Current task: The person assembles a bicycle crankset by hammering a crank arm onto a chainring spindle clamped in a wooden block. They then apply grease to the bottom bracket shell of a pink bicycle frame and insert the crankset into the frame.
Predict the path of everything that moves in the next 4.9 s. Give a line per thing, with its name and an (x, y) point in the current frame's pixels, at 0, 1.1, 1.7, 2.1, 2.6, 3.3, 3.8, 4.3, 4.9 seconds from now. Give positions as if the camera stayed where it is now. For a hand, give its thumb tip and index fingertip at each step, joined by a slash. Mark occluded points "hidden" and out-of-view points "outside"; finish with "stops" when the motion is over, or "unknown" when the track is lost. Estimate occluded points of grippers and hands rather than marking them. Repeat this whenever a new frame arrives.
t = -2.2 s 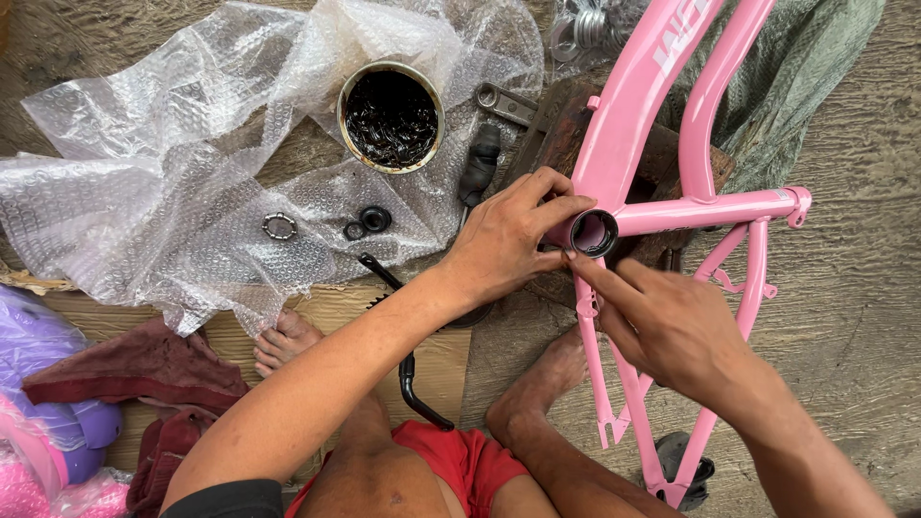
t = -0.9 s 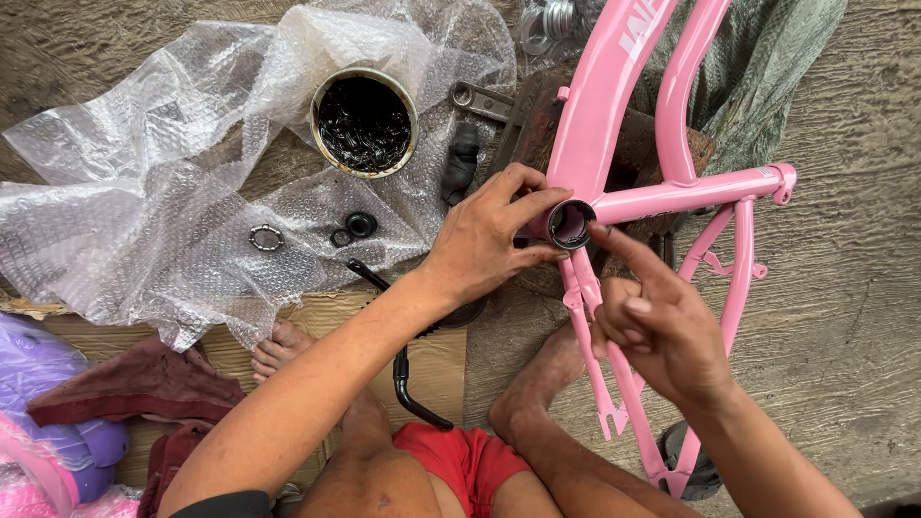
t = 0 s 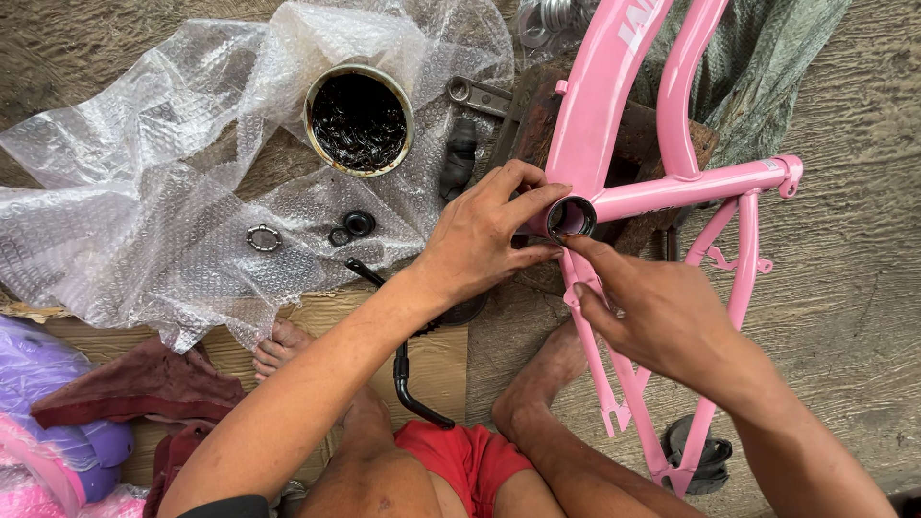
left hand: (552, 258)/(566, 188) (409, 181)/(307, 57) (414, 189)/(316, 68) (401, 204)/(289, 127) (500, 262)/(482, 203) (503, 234)/(489, 225) stops
right hand: (578, 297)/(572, 236) (429, 200)/(399, 108) (416, 162)/(405, 102) (607, 204)/(578, 100) (605, 300)/(610, 224) (558, 304)/(593, 204) (545, 308)/(576, 209) (575, 301)/(572, 224) (605, 277)/(584, 234)

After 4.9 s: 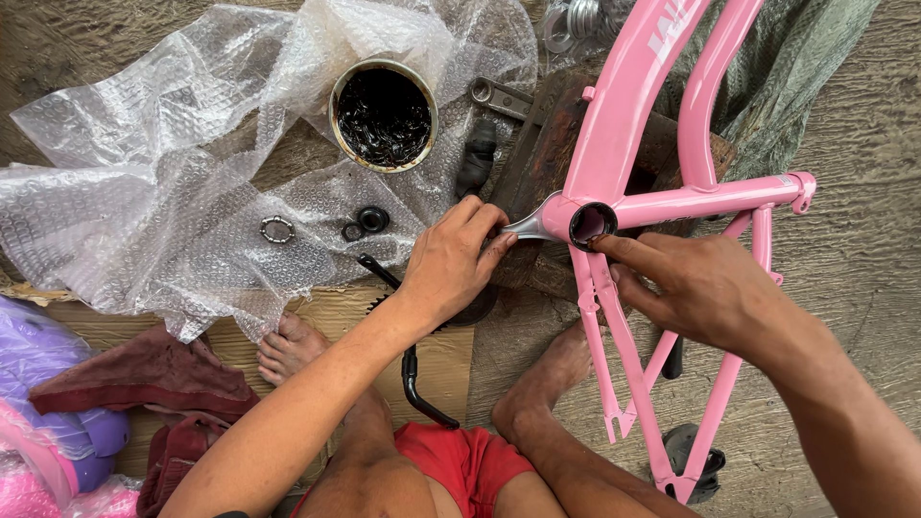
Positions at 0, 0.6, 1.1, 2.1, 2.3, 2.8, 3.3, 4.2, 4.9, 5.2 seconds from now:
right hand: (616, 284)/(596, 240) (633, 254)/(610, 220) (624, 253)/(603, 212) (620, 284)/(607, 231) (602, 299)/(596, 237) (622, 312)/(610, 247) (580, 296)/(573, 225) (603, 296)/(600, 226) (653, 281)/(646, 225) (609, 277)/(586, 220)

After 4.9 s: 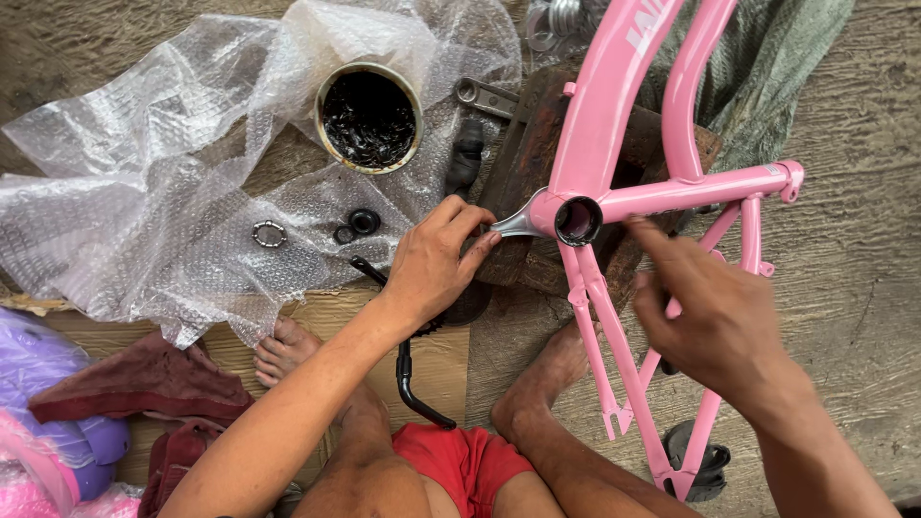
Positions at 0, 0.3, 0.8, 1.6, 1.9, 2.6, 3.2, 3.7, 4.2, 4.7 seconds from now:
left hand: (498, 238)/(489, 223) (494, 237)/(487, 221) (496, 238)/(488, 222) (499, 239)/(489, 224) (497, 240)/(489, 225) (458, 241)/(457, 219) (407, 235)/(408, 212) (437, 235)/(439, 216) (446, 235)/(443, 224) (440, 230)/(441, 217)
right hand: (643, 274)/(633, 218) (599, 271)/(575, 216) (588, 273)/(572, 227) (671, 271)/(623, 224) (688, 271)/(666, 205) (698, 246)/(728, 170) (762, 252)/(820, 193) (761, 262)/(814, 217) (736, 265)/(739, 257) (752, 256)/(730, 231)

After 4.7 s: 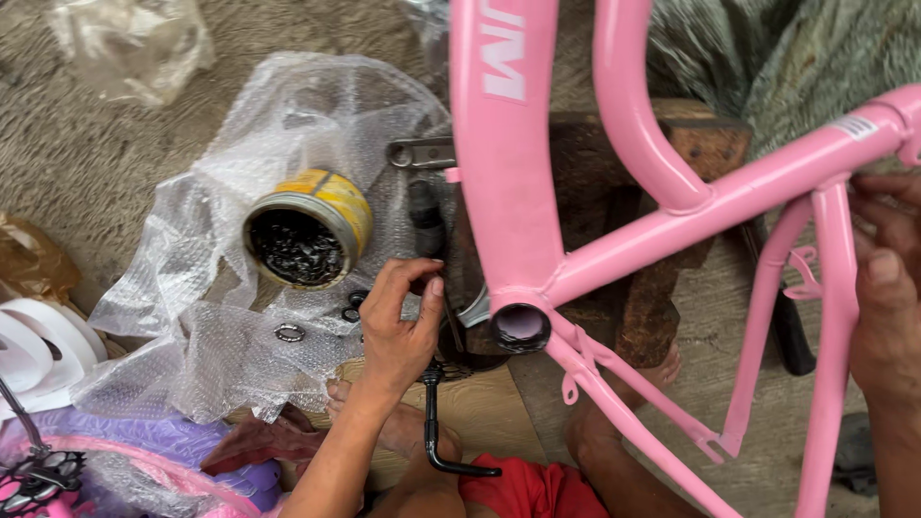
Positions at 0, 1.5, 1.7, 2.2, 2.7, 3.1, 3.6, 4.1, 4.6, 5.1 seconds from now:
pink bicycle frame: (521, 252) (500, 250) (512, 241) (615, 171) (614, 158) (597, 137) (562, 167) (523, 204) (502, 263) (553, 505)
left hand: (439, 279)/(436, 266) (520, 330)/(473, 233) (511, 329)/(467, 240) (502, 295)/(448, 207) (502, 311)/(451, 240) (493, 333)/(445, 252) (456, 263)/(366, 151) (644, 44)/outside (673, 21)/(900, 77) unknown
right hand: (876, 255)/(858, 188) outside outside outside outside outside (882, 158)/outside (776, 213)/(894, 119) (780, 300)/outside (910, 404)/outside

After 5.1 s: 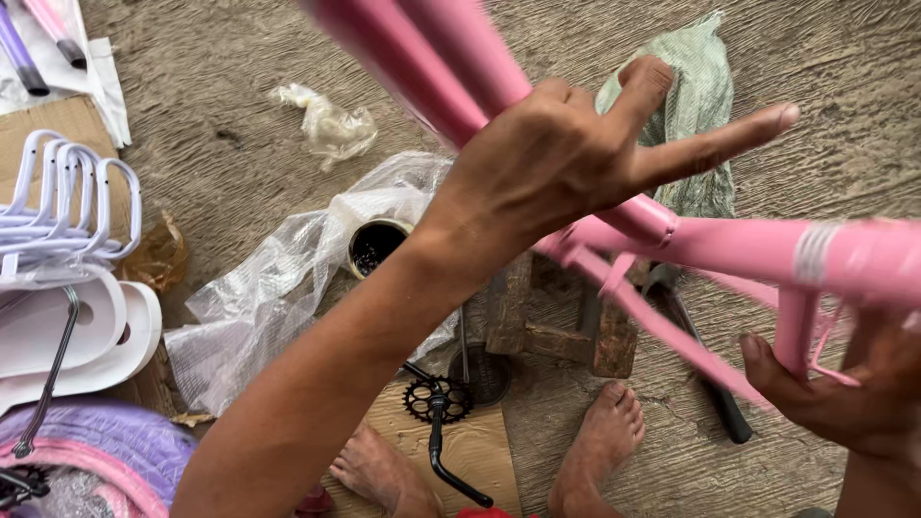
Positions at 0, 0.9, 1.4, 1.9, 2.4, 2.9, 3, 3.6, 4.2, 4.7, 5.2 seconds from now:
pink bicycle frame: (568, 194) (555, 277) (558, 301) (557, 317) (551, 322) (560, 322) (560, 322) (570, 317) (573, 317) (572, 324) (569, 328)
left hand: (627, 90)/(790, 117) (511, 359)/(565, 301) (527, 382)/(568, 356) (545, 374)/(590, 366) (504, 374)/(507, 333) (498, 373)/(485, 304) (496, 371)/(485, 303) (489, 361)/(489, 302) (489, 385)/(482, 311) (482, 405)/(477, 326) (477, 412)/(468, 330)
right hand: (741, 334)/(859, 240) (675, 410)/(687, 459) (725, 495)/(690, 469) (499, 305)/(470, 240) (471, 252)/(425, 224) (429, 278)/(396, 243) (427, 281)/(397, 248) (428, 256)/(407, 242) (444, 235)/(409, 214) (684, 353)/(652, 274) (639, 372)/(631, 317)

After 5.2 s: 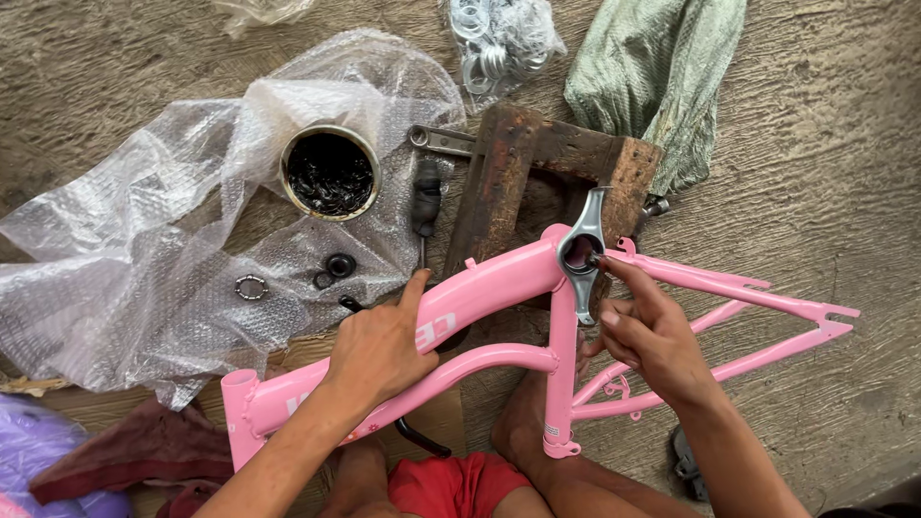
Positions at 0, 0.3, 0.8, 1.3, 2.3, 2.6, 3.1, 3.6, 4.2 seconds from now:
left hand: (426, 356)/(417, 266) (426, 357)/(415, 266) (422, 356)/(414, 267) (421, 356)/(412, 266) (420, 356)/(410, 266) (417, 356)/(410, 263) (409, 349)/(406, 257) (406, 343)/(409, 251) (397, 338)/(405, 246)
right hand: (603, 318)/(596, 261) (588, 305)/(582, 254) (582, 300)/(578, 250) (573, 311)/(585, 248) (566, 327)/(565, 250) (572, 329)/(567, 255) (580, 332)/(564, 262) (602, 322)/(568, 265) (613, 310)/(583, 271)

